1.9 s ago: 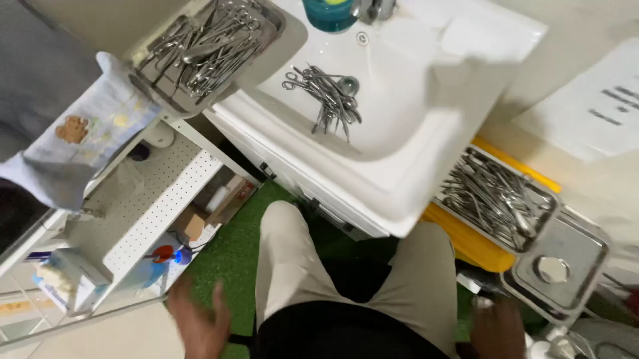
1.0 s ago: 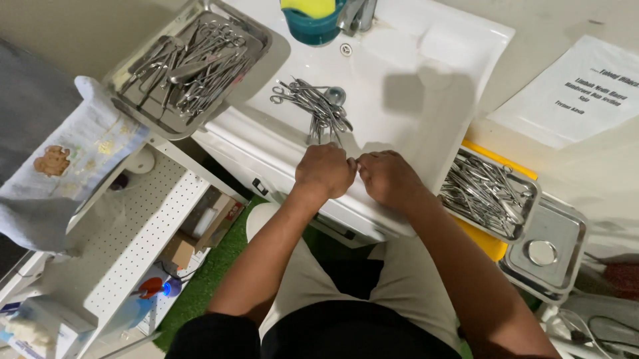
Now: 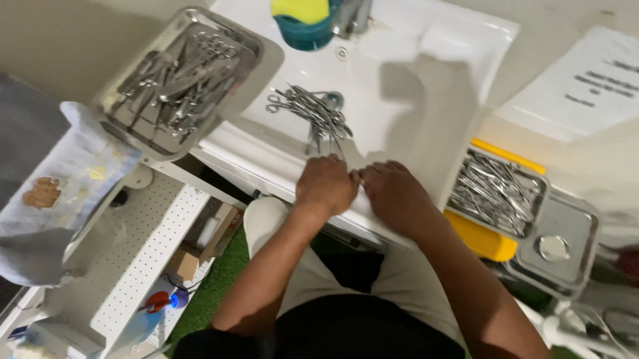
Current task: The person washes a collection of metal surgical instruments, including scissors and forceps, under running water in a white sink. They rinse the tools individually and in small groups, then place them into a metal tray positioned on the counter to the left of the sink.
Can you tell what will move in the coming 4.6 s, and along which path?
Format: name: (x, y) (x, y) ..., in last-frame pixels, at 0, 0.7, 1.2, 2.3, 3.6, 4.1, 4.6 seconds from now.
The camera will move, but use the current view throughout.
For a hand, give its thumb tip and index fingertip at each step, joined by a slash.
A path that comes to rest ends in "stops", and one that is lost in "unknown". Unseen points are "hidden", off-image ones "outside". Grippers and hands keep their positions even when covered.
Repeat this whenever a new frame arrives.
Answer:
left hand: (356, 173)/(338, 178) (359, 169)/(345, 176) (359, 169)/(345, 177) (336, 107)/(324, 97) (316, 69)/(326, 74) (314, 112)/(306, 103) (317, 141)/(312, 144)
right hand: (367, 182)/(365, 181) (366, 179)/(364, 175) (371, 187)/(367, 175) (361, 141)/(356, 143) (337, 53)/(331, 65) (338, 100)/(337, 101) (344, 123)/(336, 120)

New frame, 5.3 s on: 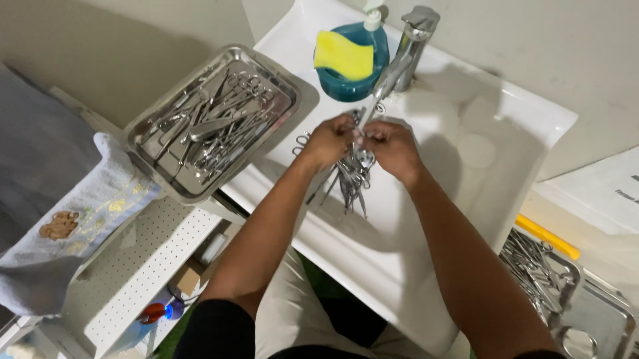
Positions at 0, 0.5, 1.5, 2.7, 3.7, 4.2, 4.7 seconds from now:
curved-handle steel extraction forceps: (357, 138) (356, 125) (362, 131) (363, 138) (252, 99) (228, 119) (220, 130)
left hand: (356, 135)/(358, 129) (359, 128)/(360, 119) (359, 139)/(363, 133) (358, 120)/(363, 113) (260, 98)/(269, 75) (248, 106)/(263, 99) (353, 138)/(352, 134)
right hand: (359, 137)/(360, 130) (358, 127)/(358, 127) (370, 119)/(369, 115) (370, 119)/(359, 129) (352, 162)/(353, 157) (349, 166)/(349, 158) (336, 173)/(329, 170)

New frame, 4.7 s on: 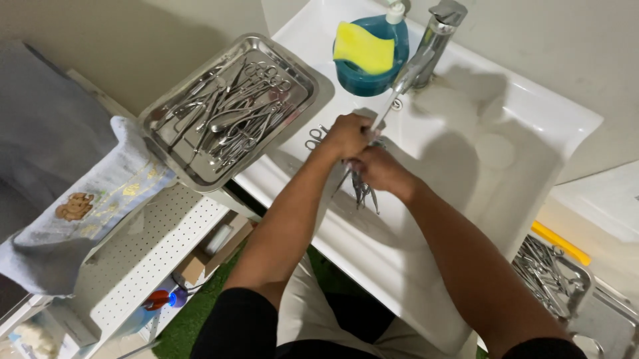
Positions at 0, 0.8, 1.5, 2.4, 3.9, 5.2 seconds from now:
slender steel surgical instrument: hidden hidden hidden (373, 135) (299, 86) hidden
left hand: (373, 134)/(372, 129) (349, 159)/(352, 158) (348, 142)/(358, 142) (367, 143)/(372, 135) (304, 96)/(313, 84) (356, 146)/(356, 146)
right hand: (353, 169)/(346, 165) (370, 131)/(371, 131) (380, 119)/(388, 121) (385, 116)/(378, 119) (355, 156)/(356, 150) (377, 131)/(368, 138)

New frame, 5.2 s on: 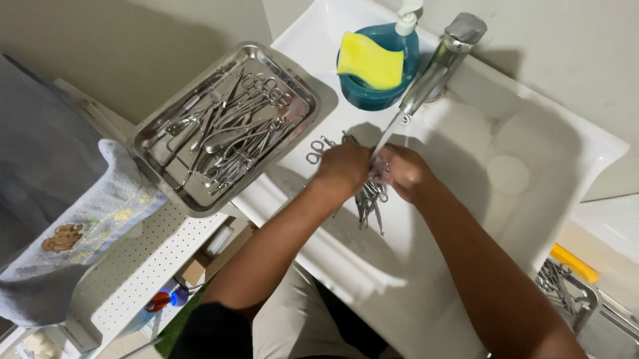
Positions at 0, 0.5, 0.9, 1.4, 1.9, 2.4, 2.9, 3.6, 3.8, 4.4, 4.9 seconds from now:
thin ring-handled steel forceps: hidden hidden (355, 198) (350, 178) (385, 153) (384, 149) (374, 134) (375, 152) (371, 154) (264, 103) (226, 125)
left hand: (357, 165)/(358, 163) (359, 197)/(360, 176) (365, 200)/(366, 184) (361, 174)/(370, 163) (383, 157)/(379, 152) (386, 152)/(388, 144) (382, 138)/(383, 126) (387, 137)/(391, 122) (377, 150)/(381, 140) (283, 107)/(288, 100) (254, 127)/(252, 118)
right hand: (380, 148)/(370, 155) (377, 154)/(371, 161) (384, 144)/(375, 152) (379, 154)/(376, 161) (392, 134)/(385, 135) (400, 130)/(396, 120) (390, 149)/(385, 148) (372, 168)/(368, 166) (370, 174)/(367, 179) (374, 181)/(381, 177) (371, 194)/(372, 170)

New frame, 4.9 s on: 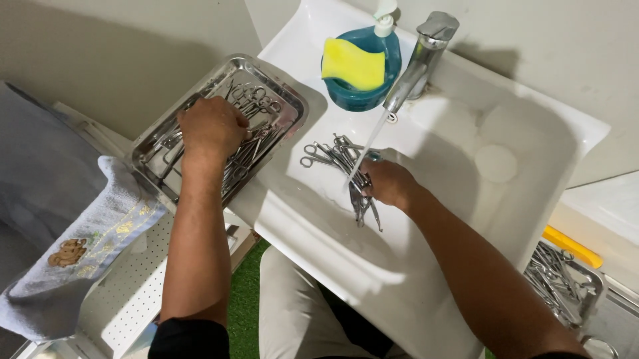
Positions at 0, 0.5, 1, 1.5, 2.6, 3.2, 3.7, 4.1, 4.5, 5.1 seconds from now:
plier-like steel forceps: hidden (371, 171) (377, 165) (373, 156) (373, 152) (370, 156) (375, 147) (371, 145) (382, 142) (371, 170)
left hand: (248, 135)/(246, 127) (289, 111)/(285, 110) (345, 166)/(334, 167) (371, 150)/(371, 148) (373, 157)/(369, 146) (373, 137)/(373, 137) (370, 140)/(367, 122) (370, 161)/(370, 145) (373, 157)/(380, 150) (382, 154)/(379, 149)
right hand: (364, 195)/(364, 172) (377, 184)/(373, 166) (397, 165)/(385, 161) (381, 178)/(372, 165) (382, 142)/(380, 134) (378, 143)/(368, 135) (381, 139)/(370, 137) (374, 142)/(368, 141) (390, 137)/(398, 115) (373, 176)/(371, 177)

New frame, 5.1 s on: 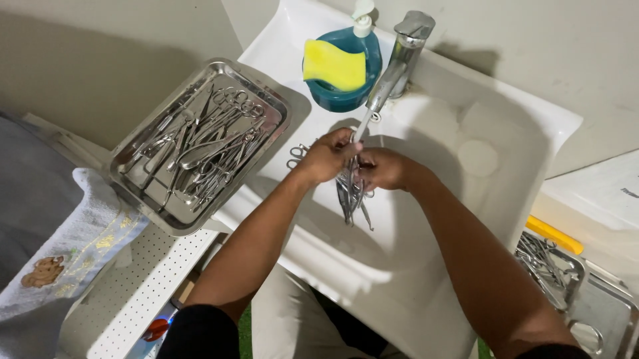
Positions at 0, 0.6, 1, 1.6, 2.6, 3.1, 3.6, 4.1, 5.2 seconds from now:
plier-like steel forceps: (352, 168) (354, 174) (352, 163) (352, 164) (342, 146) (322, 121) (204, 94) hidden (192, 128)
left hand: (362, 151)/(360, 146) (361, 152)/(357, 155) (351, 128)/(357, 135) (362, 139)/(360, 138) (343, 143)/(343, 136) (331, 125)/(337, 127) (221, 113)/(219, 94) (222, 110)/(222, 103) (324, 178)/(327, 176)
right hand: (355, 174)/(353, 175) (361, 179)/(363, 180) (361, 169)/(357, 169) (363, 164)/(357, 163) (365, 155)/(361, 147) (366, 157)/(350, 146) (360, 134)/(351, 149) (358, 136)/(349, 149) (348, 207)/(359, 197)

